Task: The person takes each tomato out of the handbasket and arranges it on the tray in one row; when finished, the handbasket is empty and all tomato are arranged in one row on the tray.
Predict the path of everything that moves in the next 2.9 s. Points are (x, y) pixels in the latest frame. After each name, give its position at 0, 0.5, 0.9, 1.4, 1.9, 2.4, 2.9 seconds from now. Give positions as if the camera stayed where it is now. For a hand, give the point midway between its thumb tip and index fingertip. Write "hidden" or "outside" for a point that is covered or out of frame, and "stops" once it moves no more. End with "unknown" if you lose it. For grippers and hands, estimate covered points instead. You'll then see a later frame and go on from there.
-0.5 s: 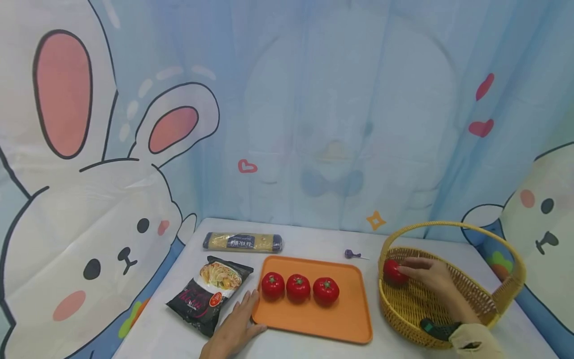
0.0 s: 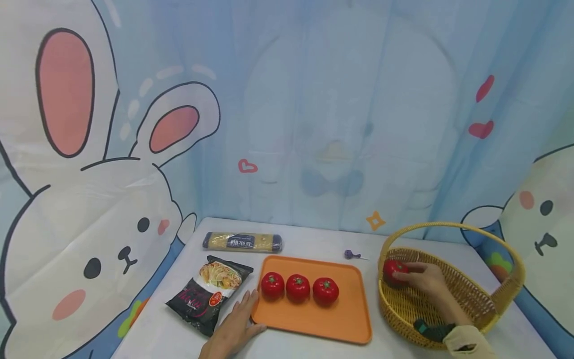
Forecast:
red tomato: (395, 272) (395, 277) (397, 280) (386, 284) (364, 291) (356, 291) (353, 292)
right hand: (411, 266) (408, 270) (409, 271) (399, 276) (377, 283) (368, 285) (366, 286)

